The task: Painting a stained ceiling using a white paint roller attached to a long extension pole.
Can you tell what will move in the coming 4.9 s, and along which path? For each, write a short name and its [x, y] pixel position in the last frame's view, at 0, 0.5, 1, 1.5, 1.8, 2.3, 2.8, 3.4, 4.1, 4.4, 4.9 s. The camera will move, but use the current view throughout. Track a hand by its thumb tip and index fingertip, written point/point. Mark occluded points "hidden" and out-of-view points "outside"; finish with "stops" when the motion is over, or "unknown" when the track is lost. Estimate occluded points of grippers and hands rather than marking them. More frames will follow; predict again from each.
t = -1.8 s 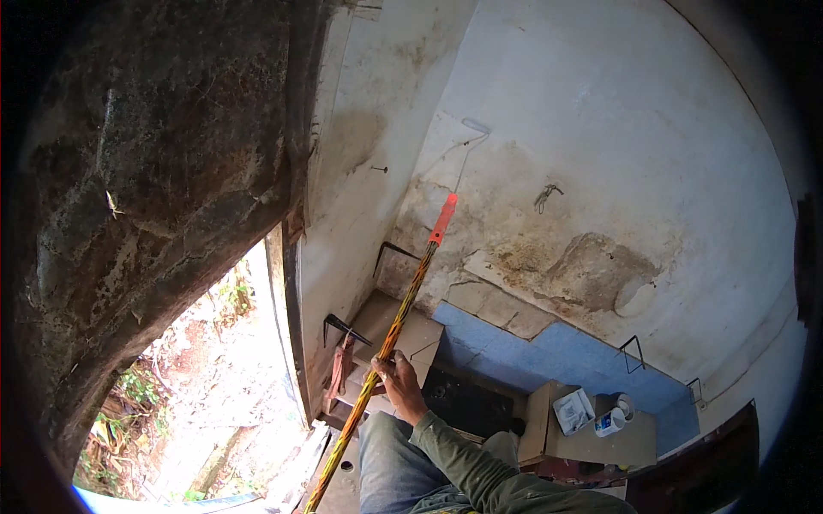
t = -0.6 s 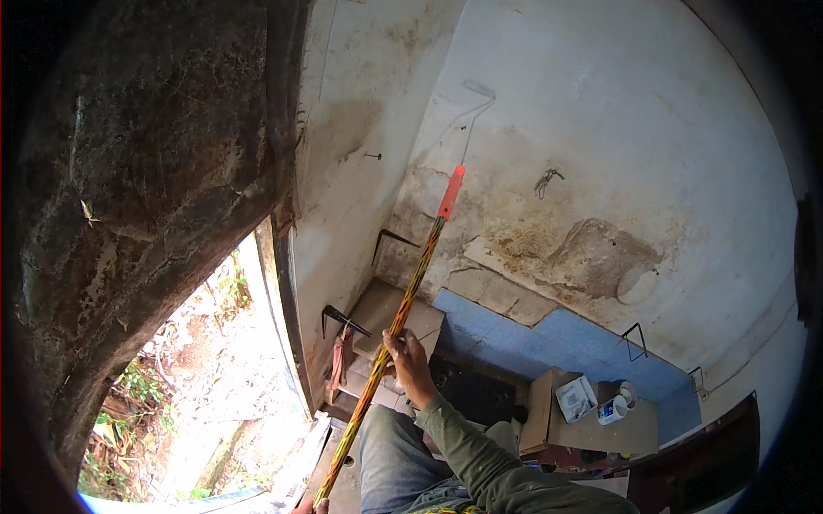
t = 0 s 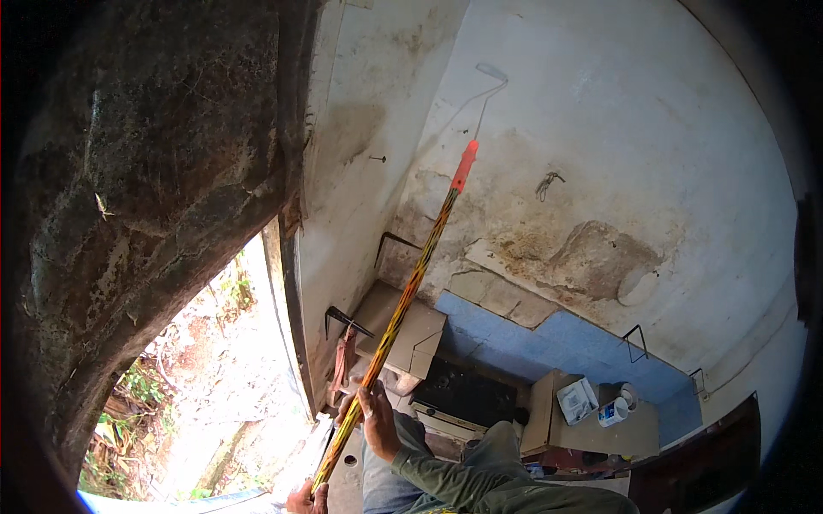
paint roller on a yellow, orange and black patterned extension pole: [411, 288] [453, 245] [440, 251] [439, 258] [463, 227] [498, 156] [545, 109] [529, 138] [476, 232] [461, 260] [434, 276]
left hand: [321, 485]/[318, 484] [350, 466]/[350, 453] [337, 494]/[331, 478] [338, 494]/[335, 484] [362, 451]/[361, 450] [406, 380]/[402, 385] [492, 288]/[495, 281] [456, 323]/[459, 317] [380, 478]/[379, 463] [354, 503]/[358, 500] outside
right hand: [366, 388]/[354, 380] [422, 312]/[398, 309] [408, 331]/[392, 335] [398, 360]/[387, 363] [443, 281]/[442, 265] [498, 146]/[519, 119] [552, 46]/[561, 34] [534, 86]/[548, 69] [437, 320]/[457, 295] [413, 377]/[434, 346] [388, 398]/[393, 372]

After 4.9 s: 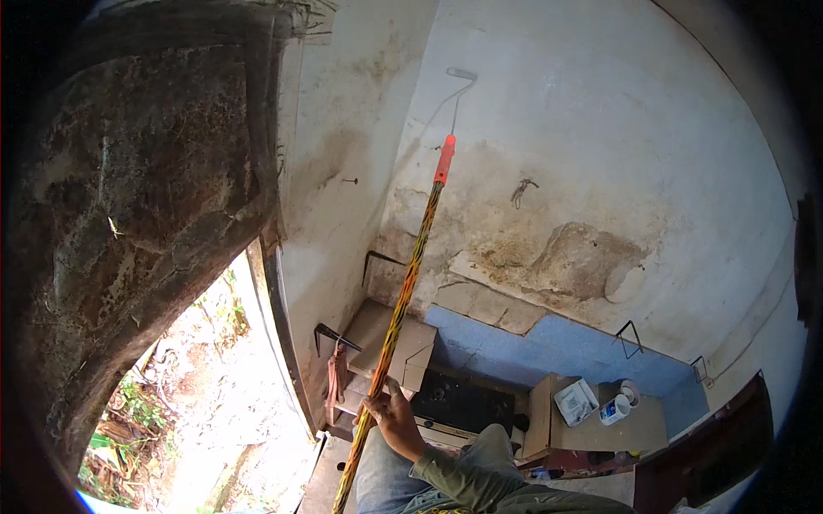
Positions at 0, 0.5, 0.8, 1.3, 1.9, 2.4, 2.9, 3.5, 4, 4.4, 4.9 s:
paint roller on a yellow, orange and black patterned extension pole: [408, 285] [406, 258] [405, 266] [397, 257] [392, 276] [416, 227] [443, 161] [466, 132] [462, 152] [475, 130] [456, 199]
left hand: outside [333, 490]/[335, 491] [327, 502]/[331, 505] [318, 480]/[324, 490] [307, 509]/[305, 507] [345, 461]/[337, 436] [387, 359]/[391, 336] [418, 285]/[412, 279] [408, 326]/[401, 324] [431, 279]/[422, 267] [393, 404]/[388, 394]
right hand: [368, 401]/[373, 377] [385, 318]/[385, 301] [373, 356]/[371, 336] [371, 320]/[367, 302] [352, 373]/[347, 364] [403, 270]/[398, 269] [463, 114]/[476, 97] [483, 74]/[492, 62] [476, 115]/[489, 98] [489, 75]/[501, 64] [459, 163]/[476, 145]

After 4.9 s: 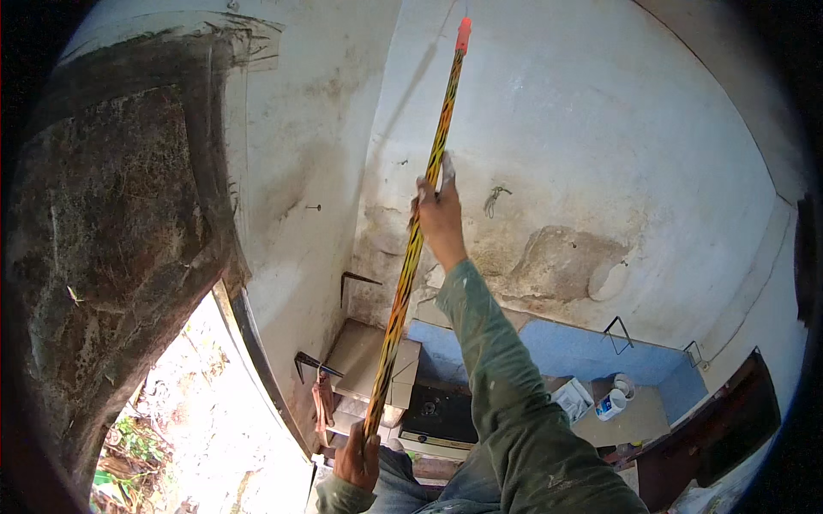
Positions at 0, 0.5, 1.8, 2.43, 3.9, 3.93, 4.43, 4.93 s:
paint roller on a yellow, orange and black patterned extension pole: [419, 225] [416, 262] [439, 151] [428, 233] [535, 474] [532, 474] [535, 454] [540, 442]
left hand: [374, 437]/[369, 427] [357, 506]/[346, 494] [398, 312]/[393, 317] [379, 449]/[381, 449] [336, 513]/[328, 513] [347, 513]/[338, 513] [449, 510]/[437, 509] [486, 486]/[478, 472]
right hand: [421, 184]/[439, 162] [393, 310]/[403, 292] [443, 125]/[465, 104] [402, 305]/[409, 289] [559, 457]/[555, 457] [554, 462]/[551, 462] [520, 456]/[519, 457] [530, 441]/[527, 444]

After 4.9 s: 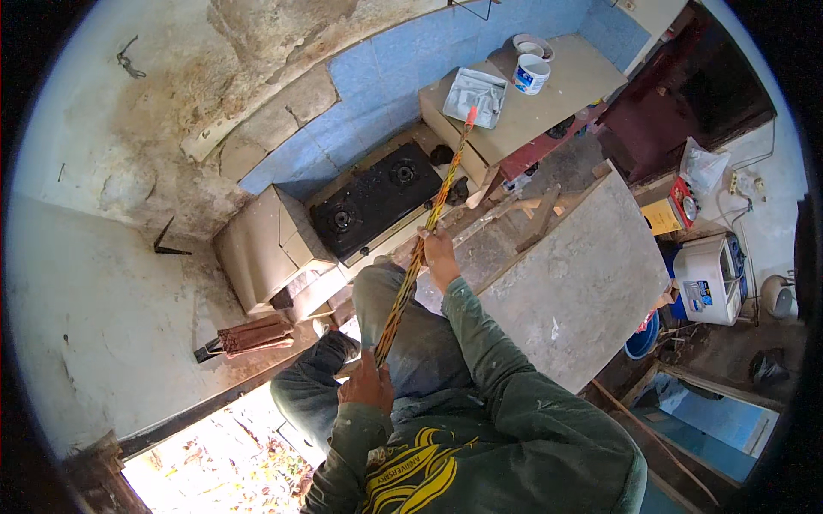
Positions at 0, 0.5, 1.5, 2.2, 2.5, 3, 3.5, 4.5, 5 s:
paint roller on a yellow, orange and black patterned extension pole: [428, 231] [440, 240] [433, 252] [427, 272] [430, 263] [420, 268] [415, 283] [370, 339] [280, 294]
left hand: [385, 368]/[367, 350] [400, 396]/[385, 367] [395, 410]/[380, 378] [376, 453]/[365, 425] [385, 432]/[373, 403] [362, 451]/[353, 423] [353, 489]/[351, 464] [320, 502]/[311, 488] [325, 466]/[320, 465]
right hand: [422, 227]/[422, 232] [433, 241]/[431, 244] [441, 221]/[437, 230] [428, 255]/[426, 260] [435, 238]/[432, 247] [434, 231]/[428, 241] [430, 244]/[425, 252] [397, 268]/[393, 275] [261, 391]/[268, 384]

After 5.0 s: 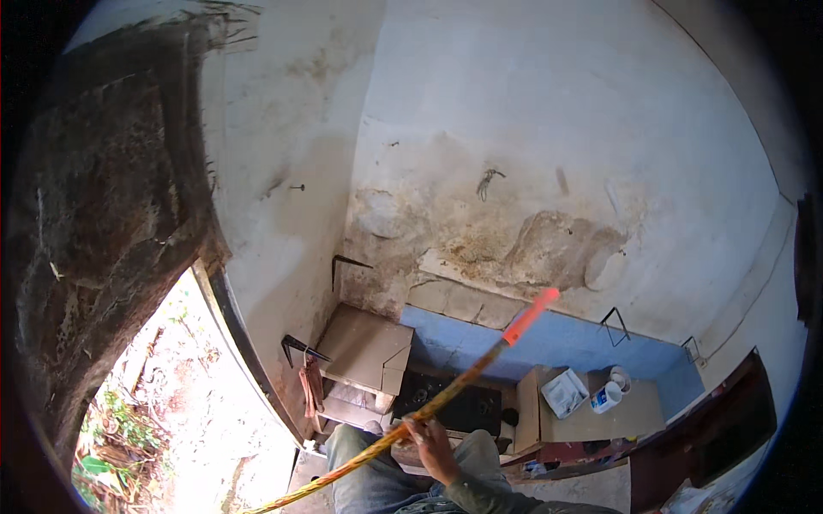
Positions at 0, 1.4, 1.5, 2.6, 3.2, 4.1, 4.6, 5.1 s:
paint roller on a yellow, orange and black patterned extension pole: [450, 392] [335, 254] [335, 248] [351, 217] [365, 261] [365, 227] [371, 266] [368, 212]
left hand: [253, 501]/[250, 496] [280, 490]/[286, 492] [281, 486]/[287, 489] [289, 443]/[298, 443] [299, 498]/[302, 497] [307, 465]/[310, 465] [311, 509]/[312, 505] [325, 462]/[318, 454]
right hand: [411, 422]/[405, 423] [320, 268]/[324, 258] [307, 286]/[311, 274] [300, 393]/[286, 388] [295, 461]/[289, 466] [322, 353]/[306, 356] [315, 436]/[311, 443] [332, 331]/[321, 349]

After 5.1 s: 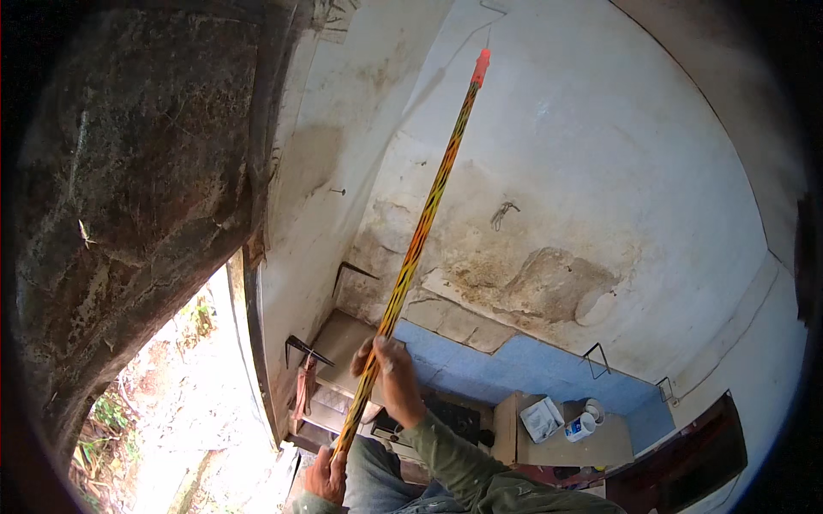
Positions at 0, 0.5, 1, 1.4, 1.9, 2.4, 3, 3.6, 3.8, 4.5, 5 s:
paint roller on a yellow, orange and black patterned extension pole: [422, 231] [410, 224] [386, 255] [400, 208] [408, 162] [399, 199] [417, 154] [397, 230] [404, 241] [422, 204] [430, 167]
left hand: [343, 467]/[334, 459] [340, 445]/[330, 448] [305, 508]/[297, 491] [312, 426]/[314, 437] [330, 346]/[334, 341] [310, 407]/[315, 417] [348, 331]/[344, 320] [319, 448]/[319, 458] [326, 476]/[324, 464] [341, 404]/[341, 414] [357, 368]/[356, 335]
right hand: [381, 339]/[364, 355] [370, 321]/[357, 339] [323, 407]/[316, 420] [360, 321]/[334, 317] [354, 299]/[330, 295] [334, 349]/[318, 362] [379, 235]/[357, 257] [343, 369]/[331, 383] [349, 394]/[339, 403] [387, 359]/[365, 353] [372, 307]/[355, 289]

